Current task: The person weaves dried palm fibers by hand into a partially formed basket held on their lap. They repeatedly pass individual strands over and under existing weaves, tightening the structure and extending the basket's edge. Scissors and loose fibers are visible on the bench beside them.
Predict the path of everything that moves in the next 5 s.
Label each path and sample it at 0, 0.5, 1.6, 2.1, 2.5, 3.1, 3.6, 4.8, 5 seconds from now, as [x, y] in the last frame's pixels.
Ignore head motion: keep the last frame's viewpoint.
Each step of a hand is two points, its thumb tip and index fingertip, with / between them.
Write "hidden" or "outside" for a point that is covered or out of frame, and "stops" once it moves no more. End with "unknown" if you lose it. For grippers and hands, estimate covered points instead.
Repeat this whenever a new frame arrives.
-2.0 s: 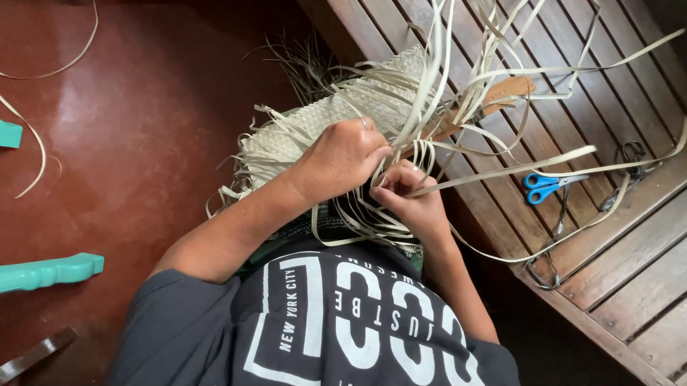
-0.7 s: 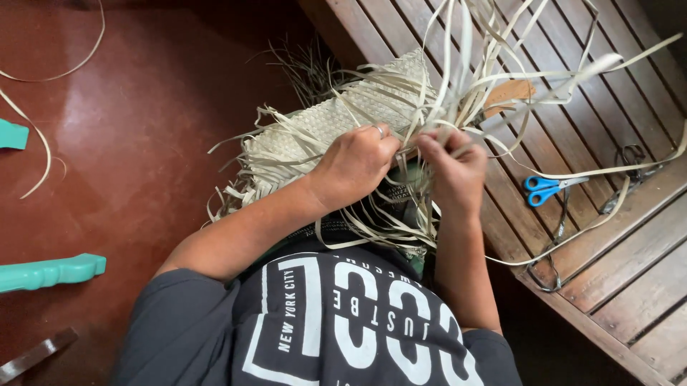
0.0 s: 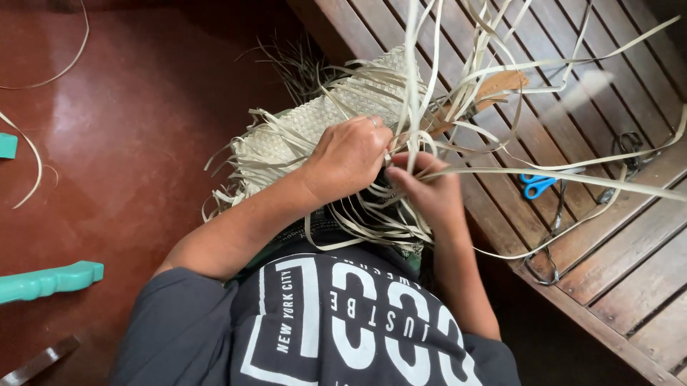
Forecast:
partially woven palm fiber basket: [325, 127] [322, 125] [326, 124] [324, 124] [323, 123] [330, 122] [339, 133] [319, 128] [316, 128]
left hand: [381, 150]/[376, 155] [380, 146]/[379, 151] [391, 146]/[385, 146] [391, 140]/[390, 147] [394, 143]/[390, 152] [385, 130]/[392, 142] [414, 57]/[418, 68] [357, 120]/[357, 120] [346, 144]/[356, 148]
right hand: [382, 178]/[389, 168] [463, 147]/[464, 150] [387, 170]/[391, 172] [435, 151]/[456, 146] [432, 145]/[447, 141] [419, 237]/[406, 217] [427, 228]/[407, 207] [395, 138]/[392, 130] [395, 137]/[399, 120]

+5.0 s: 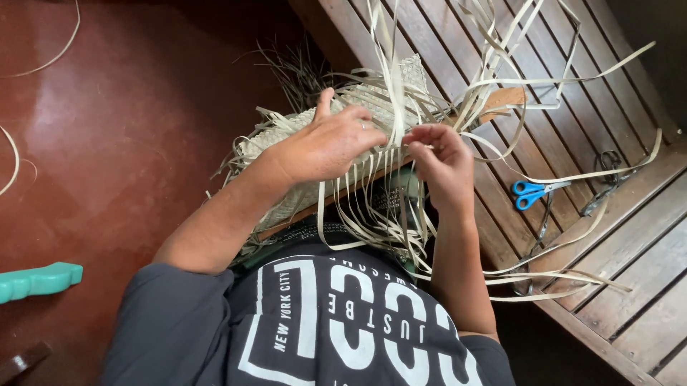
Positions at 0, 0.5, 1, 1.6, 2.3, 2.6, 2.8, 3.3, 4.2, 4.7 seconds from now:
partially woven palm fiber basket: [335, 134] [340, 134] [337, 136] [330, 141] [322, 144] [327, 141] [318, 142] [325, 143] [332, 135] [334, 129]
left hand: [365, 151]/[373, 155] [330, 138]/[323, 138] [318, 130]/[330, 148] [390, 173]/[410, 179] [379, 139]/[389, 138] [398, 145]/[401, 143] [384, 104]/[380, 111] unknown
right hand: [411, 146]/[415, 131] [390, 153]/[407, 118] [428, 139]/[423, 129] [410, 152]/[417, 152] [410, 149]/[408, 146] [410, 152]/[413, 152] [408, 149]/[407, 149] [403, 156]/[404, 156] [414, 173]/[405, 173] [420, 162]/[415, 167]

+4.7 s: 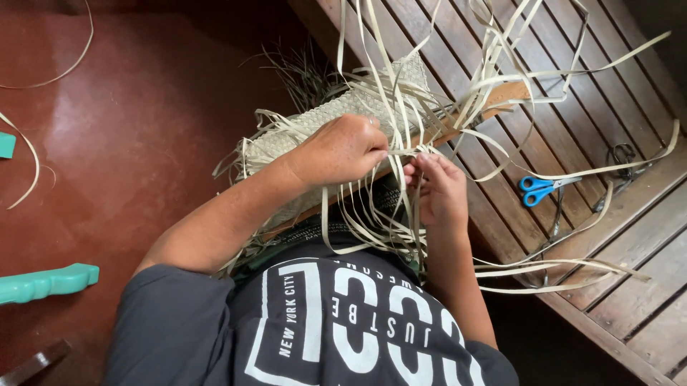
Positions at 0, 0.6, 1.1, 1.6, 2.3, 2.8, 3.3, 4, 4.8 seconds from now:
left hand: [382, 157]/[373, 162] [388, 166]/[384, 169] [391, 164]/[387, 166] [387, 155]/[377, 158] [385, 152]/[384, 157] [390, 149]/[389, 152] [395, 158]/[393, 152] [399, 159]/[390, 163] [396, 155]/[394, 158]
right hand: [421, 158]/[416, 163] [413, 145]/[419, 142] [427, 193]/[437, 186] [401, 170]/[400, 160] [384, 175]/[382, 175] [393, 178]/[391, 176] [457, 158]/[462, 152] [397, 200]/[403, 193] [456, 154]/[461, 154]

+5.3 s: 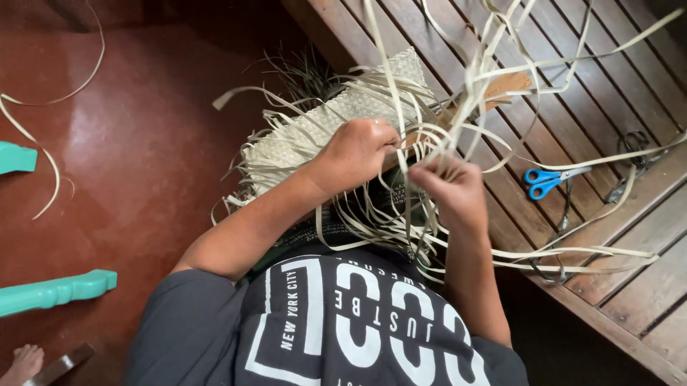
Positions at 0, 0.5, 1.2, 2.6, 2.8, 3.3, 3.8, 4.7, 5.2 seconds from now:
partially woven palm fiber basket: [331, 127] [330, 126] [335, 123] [336, 123] [339, 121] [355, 135] [349, 133] [339, 130] [340, 135]
left hand: [394, 151]/[388, 154] [389, 144]/[386, 150] [397, 149]/[390, 151] [398, 140]/[396, 146] [389, 130]/[399, 148] [408, 54]/[428, 58] [425, 79]/[400, 34] [370, 136]/[374, 143] [285, 120]/[295, 126]
right hand: [400, 175]/[406, 171] [389, 176]/[392, 175] [415, 132]/[420, 133] [439, 177]/[463, 145] [454, 225]/[459, 215] [431, 245]/[425, 244] [450, 179]/[461, 158] [420, 140]/[433, 103] [423, 131]/[426, 119]

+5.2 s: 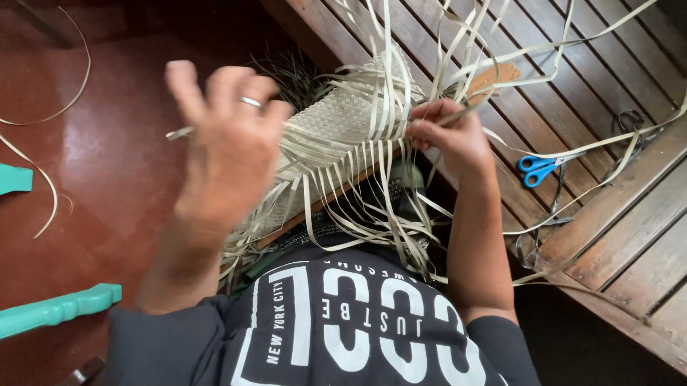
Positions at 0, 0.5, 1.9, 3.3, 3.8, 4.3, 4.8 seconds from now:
partially woven palm fiber basket: [327, 139] [332, 135] [360, 139] [324, 145] [336, 146] [336, 138] [336, 136]
left hand: [269, 129]/[279, 135] [410, 178]/[422, 156] [424, 163]/[425, 152] outside [437, 113]/[441, 102] outside/[418, 30] [436, 119]/[414, 117]
right hand: [412, 129]/[415, 116] [424, 117]/[420, 114] [308, 324]/[303, 313] [412, 140]/[413, 135] [436, 117]/[431, 121] [426, 111]/[426, 119] [427, 115]/[425, 125]

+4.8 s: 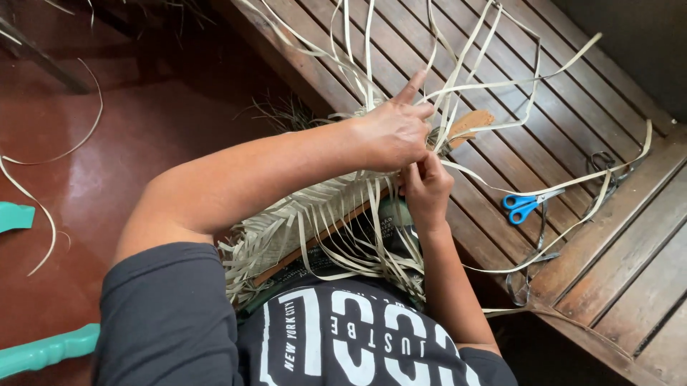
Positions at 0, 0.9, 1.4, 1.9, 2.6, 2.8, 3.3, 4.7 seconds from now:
left hand: [418, 163]/[398, 160] [399, 184]/[392, 178] [365, 172]/[362, 171] [357, 181]/[347, 167] [369, 204]/[356, 207] [368, 203]/[355, 206] [371, 205]/[359, 208] [357, 187]/[351, 194]
right hand: [410, 158]/[409, 168] [432, 109]/[434, 100] [415, 188]/[407, 187] [409, 187]/[410, 186] [393, 216]/[418, 188] [413, 240]/[416, 223] outside/[531, 384] [414, 214]/[395, 188]

